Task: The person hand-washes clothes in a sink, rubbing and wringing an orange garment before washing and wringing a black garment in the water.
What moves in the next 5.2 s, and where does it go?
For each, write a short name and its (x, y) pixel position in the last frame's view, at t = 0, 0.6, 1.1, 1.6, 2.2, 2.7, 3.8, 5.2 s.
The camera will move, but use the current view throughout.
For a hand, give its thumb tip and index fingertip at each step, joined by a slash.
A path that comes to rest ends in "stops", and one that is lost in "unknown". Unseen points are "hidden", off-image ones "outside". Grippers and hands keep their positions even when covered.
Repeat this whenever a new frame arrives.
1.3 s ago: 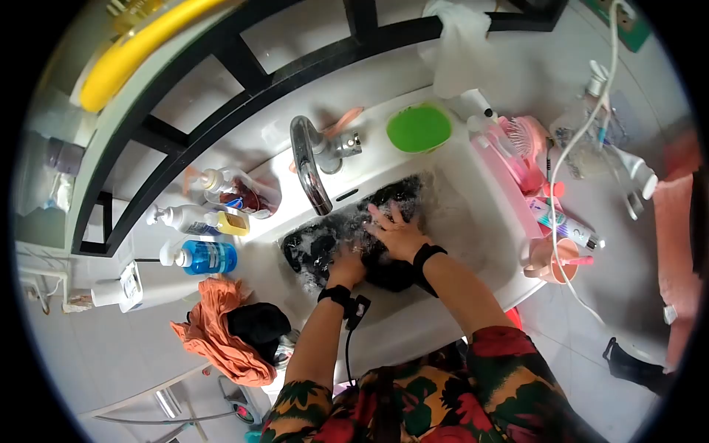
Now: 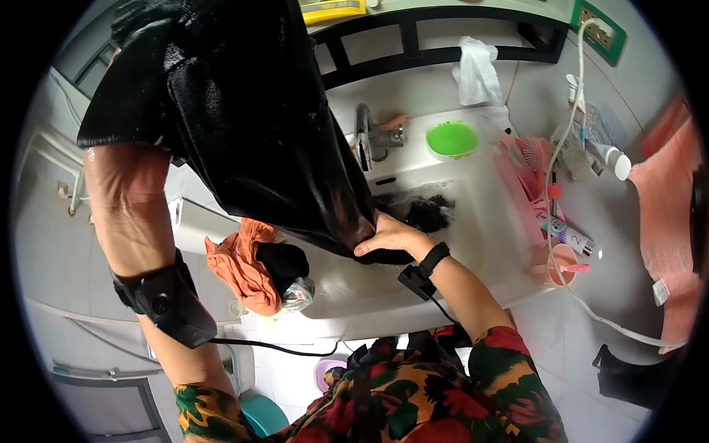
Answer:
wet black garment: (260, 127) (371, 245) (368, 229) (386, 225) (383, 229) (344, 207) (348, 266) (364, 256)
left hand: (122, 72)/(142, 48) (340, 260)/(336, 252) (347, 253)/(332, 242) (398, 261)/(393, 222) (399, 256)/(394, 232) (342, 222)/(316, 166) (361, 255)/(373, 231) (306, 257)/(354, 250)
right hand: (359, 252)/(353, 204) (378, 200)/(370, 175) (392, 204)/(383, 178) (418, 244)/(411, 230) (422, 238)/(412, 227) (371, 197)/(358, 151) (334, 225)/(331, 212) (362, 256)/(355, 235)

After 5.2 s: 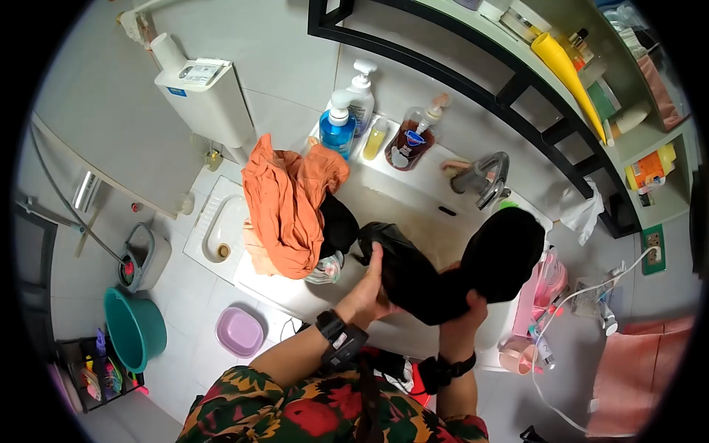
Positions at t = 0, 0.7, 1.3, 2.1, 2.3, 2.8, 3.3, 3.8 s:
wet black garment: (449, 282) (439, 274) (436, 287) (425, 293) (422, 297) (419, 305) (407, 301) (272, 201)
left hand: (378, 241)/(414, 260) (412, 258)/(422, 262) (413, 266)/(430, 276) (423, 306)/(421, 270) (413, 305)/(419, 287) (420, 316)/(415, 281) (408, 301)/(406, 292) (239, 265)/(256, 249)
right hand: (473, 291)/(457, 262) (492, 295)/(470, 270) (471, 272)/(450, 257) (436, 277)/(428, 257) (448, 271)/(428, 263) (421, 270)/(417, 261) (410, 261)/(409, 256) (420, 261)/(422, 256)

